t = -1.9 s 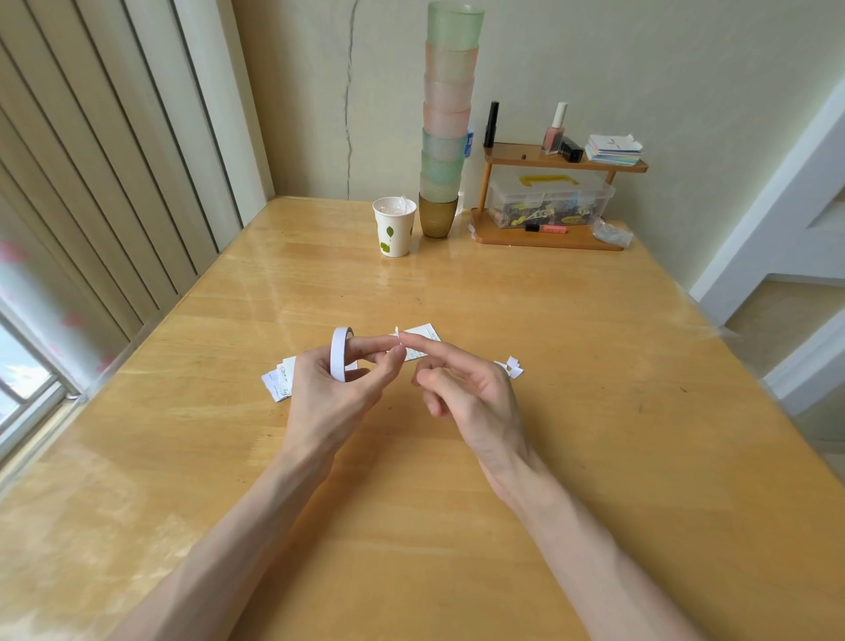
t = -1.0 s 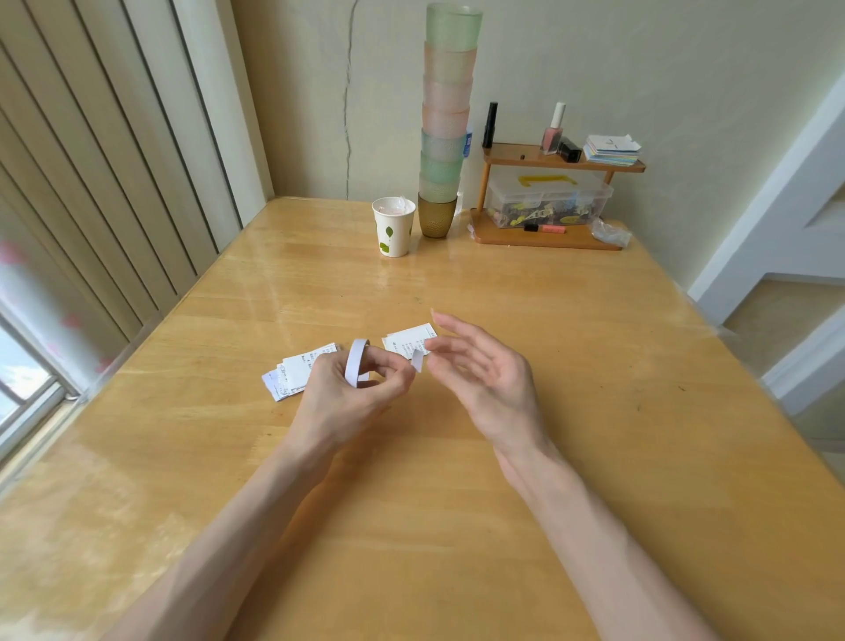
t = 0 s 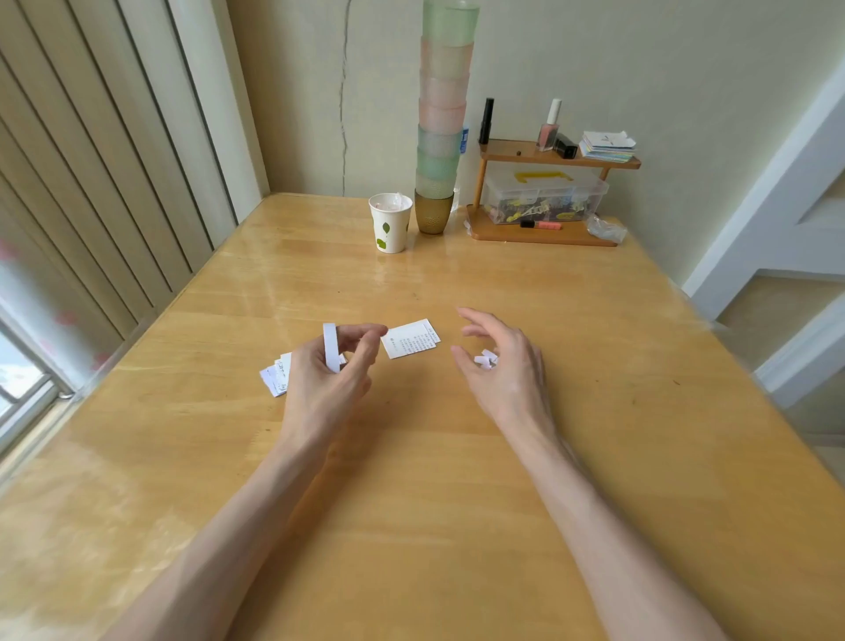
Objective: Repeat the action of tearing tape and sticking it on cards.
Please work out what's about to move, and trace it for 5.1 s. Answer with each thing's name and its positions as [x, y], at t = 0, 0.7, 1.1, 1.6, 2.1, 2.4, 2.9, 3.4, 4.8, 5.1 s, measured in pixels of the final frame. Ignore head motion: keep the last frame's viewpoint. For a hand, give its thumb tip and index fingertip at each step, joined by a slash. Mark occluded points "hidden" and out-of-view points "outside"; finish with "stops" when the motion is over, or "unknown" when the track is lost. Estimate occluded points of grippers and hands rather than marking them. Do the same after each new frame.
white tape roll: [331, 348] [314, 341] [341, 354] [348, 364] [351, 354] [352, 353] [346, 348] [350, 350] [350, 354] [355, 357]
white printed card: [409, 340] [401, 341] [413, 370] [421, 406] stops
left hand: [371, 329]/[385, 333] [353, 328]/[359, 326] [393, 361]/[385, 358] [396, 395]/[384, 376] [403, 365]/[404, 351] [405, 363]/[408, 358] [409, 359]/[400, 365] [403, 359]/[397, 369] [400, 349]/[394, 367] [406, 355]/[398, 372]
right hand: [457, 350]/[460, 309] [398, 346]/[407, 296] [402, 374]/[415, 313] [426, 394]/[421, 352] [432, 375]/[417, 362] [422, 381]/[406, 371] [419, 381]/[404, 370] [418, 380]/[406, 368] [427, 354]/[424, 348] [417, 358]/[421, 359]

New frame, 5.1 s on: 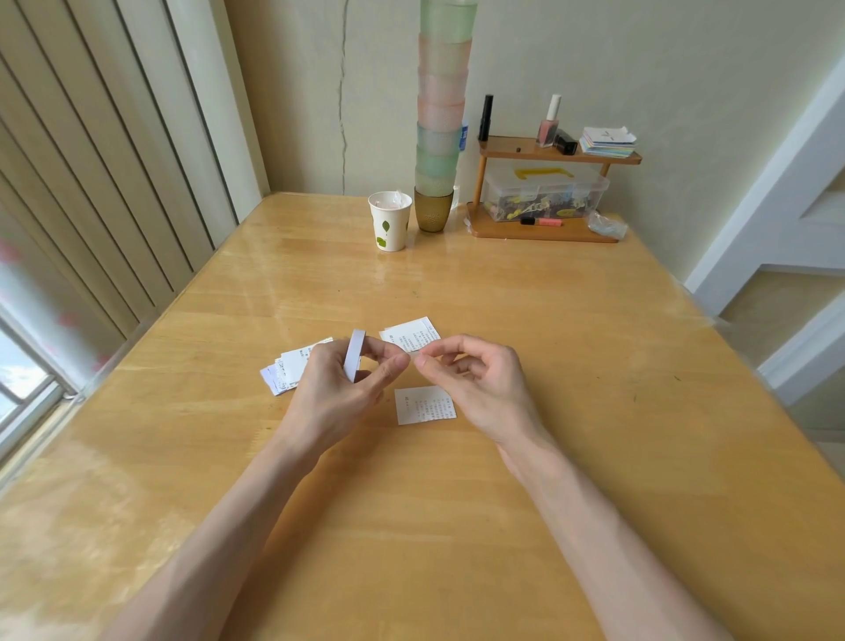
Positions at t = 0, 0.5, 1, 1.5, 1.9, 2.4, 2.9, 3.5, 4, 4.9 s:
white tape roll: [354, 355] [310, 336] [331, 346] [356, 363] [363, 370] [362, 370] stops
translucent adhesive tape piece: [412, 354] [433, 360] [423, 388] hidden hidden hidden hidden hidden hidden hidden
left hand: [405, 353]/[397, 370] [358, 329]/[356, 313] [370, 346]/[371, 339] [393, 383]/[393, 368] [413, 399]/[408, 378] [418, 415]/[409, 386] [417, 415]/[408, 391] [418, 414]/[412, 390] [417, 395]/[405, 394] [417, 399]/[403, 390]
right hand: [416, 356]/[420, 357] [437, 354]/[441, 363] [428, 373]/[422, 391] [432, 388]/[430, 402] [435, 388]/[432, 400] [432, 383]/[429, 399] [435, 380]/[428, 396] [438, 390]/[433, 405] [436, 391]/[436, 406] [453, 375]/[456, 387]

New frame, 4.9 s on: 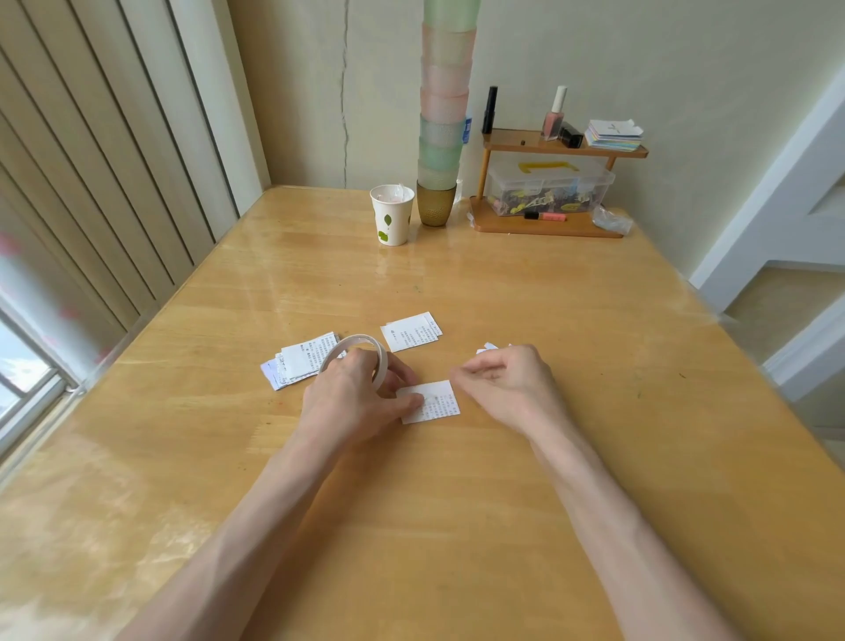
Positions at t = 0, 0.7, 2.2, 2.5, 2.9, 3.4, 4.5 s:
white tape roll: [358, 362] [356, 363] [355, 363] [356, 364] [355, 364] [359, 367] [344, 346]
white printed card: [412, 332] [412, 332] [412, 332] [412, 332] [412, 332] [410, 332] [416, 379]
left hand: [418, 395]/[404, 386] [424, 390]/[406, 384] [426, 408]/[405, 378] [425, 408]/[403, 379] [425, 406]/[399, 378] [414, 409]/[402, 407] [398, 361]/[389, 374]
right hand: [455, 371]/[458, 383] [428, 387]/[437, 378] [415, 387]/[440, 352] [427, 379]/[443, 352] [439, 362]/[444, 352] [406, 332]/[418, 317] [427, 363]/[437, 361]

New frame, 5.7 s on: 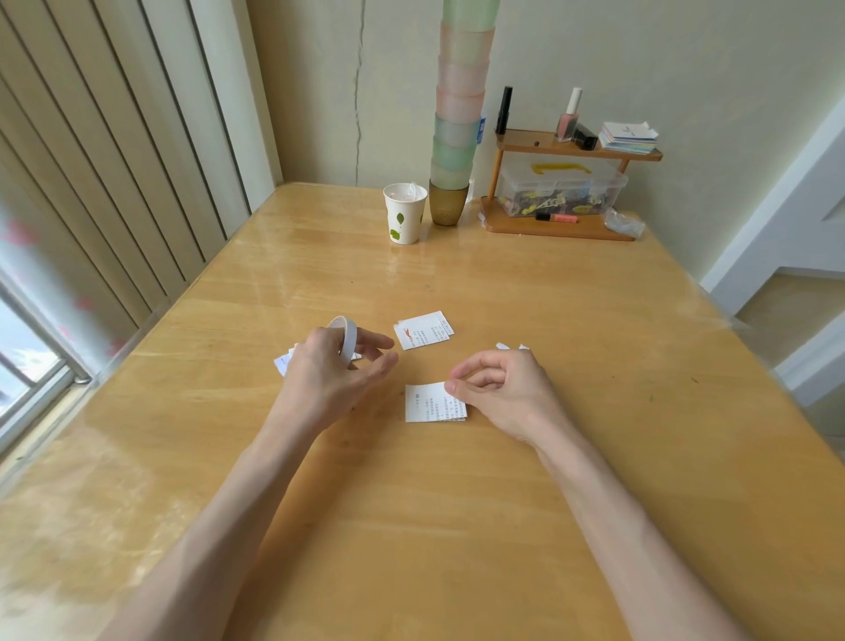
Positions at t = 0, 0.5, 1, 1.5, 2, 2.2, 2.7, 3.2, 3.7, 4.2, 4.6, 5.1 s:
white tape roll: [345, 338] [377, 358] [372, 363] [364, 361] [363, 358] [367, 351] [374, 345] [380, 345] [381, 347] [381, 347] [375, 346] [359, 338]
white printed card: [434, 402] [435, 402] [437, 402] [434, 402] [433, 393] [434, 369] [434, 356] [433, 357] [433, 354] [441, 352] [434, 348] [418, 343]
left hand: [391, 353]/[390, 349] [421, 395]/[412, 394] [428, 404]/[415, 402] [427, 403]/[410, 384] [428, 393]/[407, 381] [423, 366]/[400, 383] [427, 347]/[408, 375] [427, 348]/[414, 371] [430, 347]/[417, 372] [431, 348]/[414, 381] [425, 346]/[415, 376] [413, 334]/[404, 352]
right hand: [446, 381]/[453, 381] [446, 381]/[453, 380] [445, 387]/[453, 382] [428, 403]/[437, 379] [442, 381]/[440, 366] [437, 364]/[447, 329] [440, 351]/[441, 355] [440, 349]/[448, 352] [442, 344]/[445, 361] [440, 345]/[441, 359] [449, 339]/[454, 340] [444, 343]/[449, 346]

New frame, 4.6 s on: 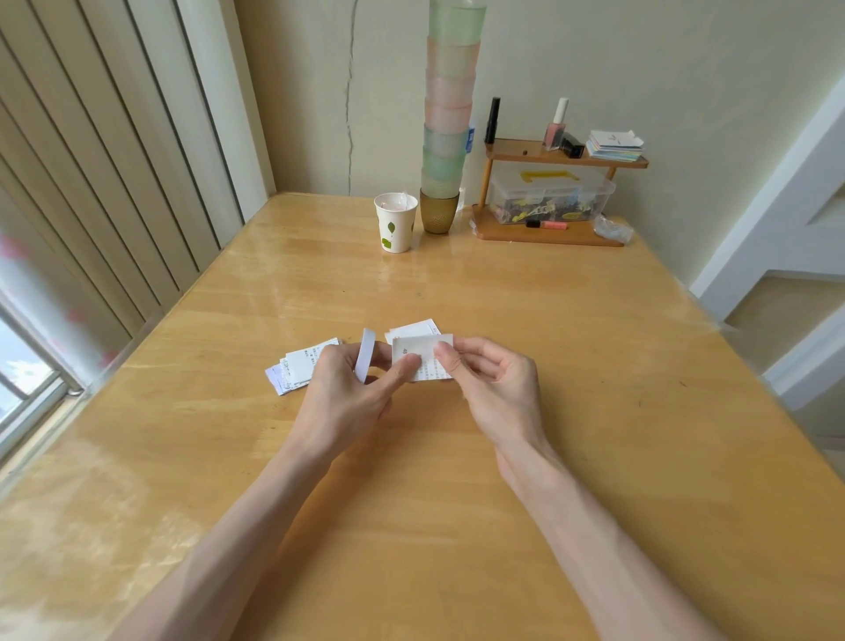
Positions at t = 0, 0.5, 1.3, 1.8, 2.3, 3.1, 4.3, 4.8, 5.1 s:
white tape roll: [364, 355] [348, 348] [260, 316] [376, 365] [423, 361] [405, 345] [400, 364] [411, 378] [411, 380]
white printed card: [422, 357] [405, 352] [304, 361] stops
left hand: [413, 354]/[404, 384] [401, 343]/[393, 361] [312, 296]/[315, 286] [387, 391]/[404, 404] [410, 350]/[440, 367] [411, 358]/[410, 388] [406, 365]/[404, 386] [406, 342]/[417, 382] [405, 335]/[406, 380]
right hand: [438, 347]/[442, 348] [433, 351]/[438, 354] [357, 326]/[358, 332] [412, 350]/[395, 337] [465, 341]/[457, 307] [430, 353]/[435, 349] [420, 366]/[422, 358] [424, 353]/[426, 359] [426, 362]/[430, 316]

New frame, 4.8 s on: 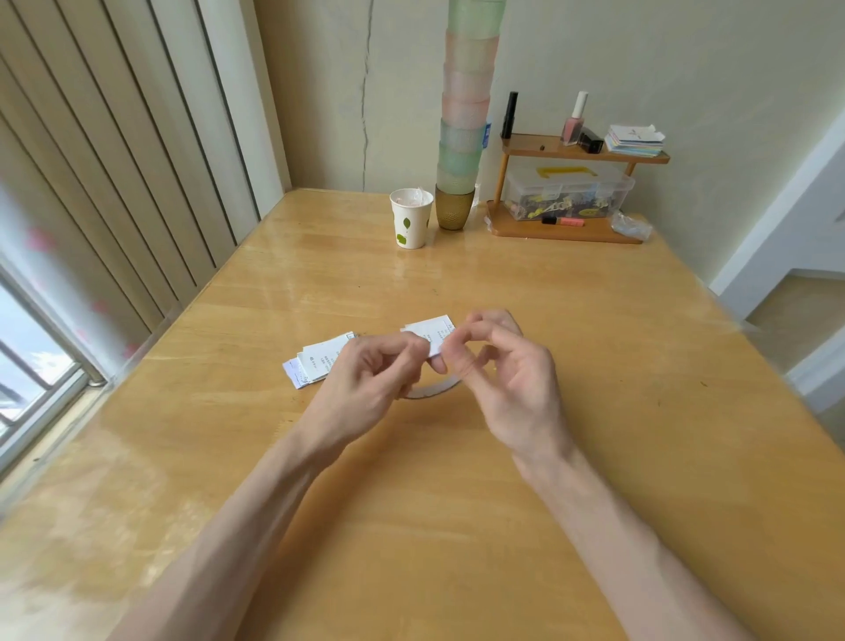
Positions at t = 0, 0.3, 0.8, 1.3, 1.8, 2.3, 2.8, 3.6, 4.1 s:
white tape roll: [429, 373] [430, 375] [418, 400] [410, 350] [379, 344] [356, 347] [358, 348] [364, 350] [369, 349]
short white tape piece: hidden [448, 310] [439, 319] [449, 316] [451, 321] hidden hidden hidden [436, 330]
left hand: [425, 337]/[436, 377] [424, 330]/[425, 375] [431, 354]/[418, 397] [403, 325]/[431, 299] [436, 332]/[447, 319] [429, 334]/[421, 347] [427, 331]/[425, 342] [420, 343]/[423, 354] [431, 336]/[432, 349]
right hand: [443, 348]/[445, 355] [444, 357]/[449, 311] [435, 359]/[441, 315] [459, 344]/[449, 316] [467, 347]/[447, 320] [454, 369]/[430, 331] [448, 377]/[424, 330] [447, 375]/[423, 336] [463, 359]/[438, 331]

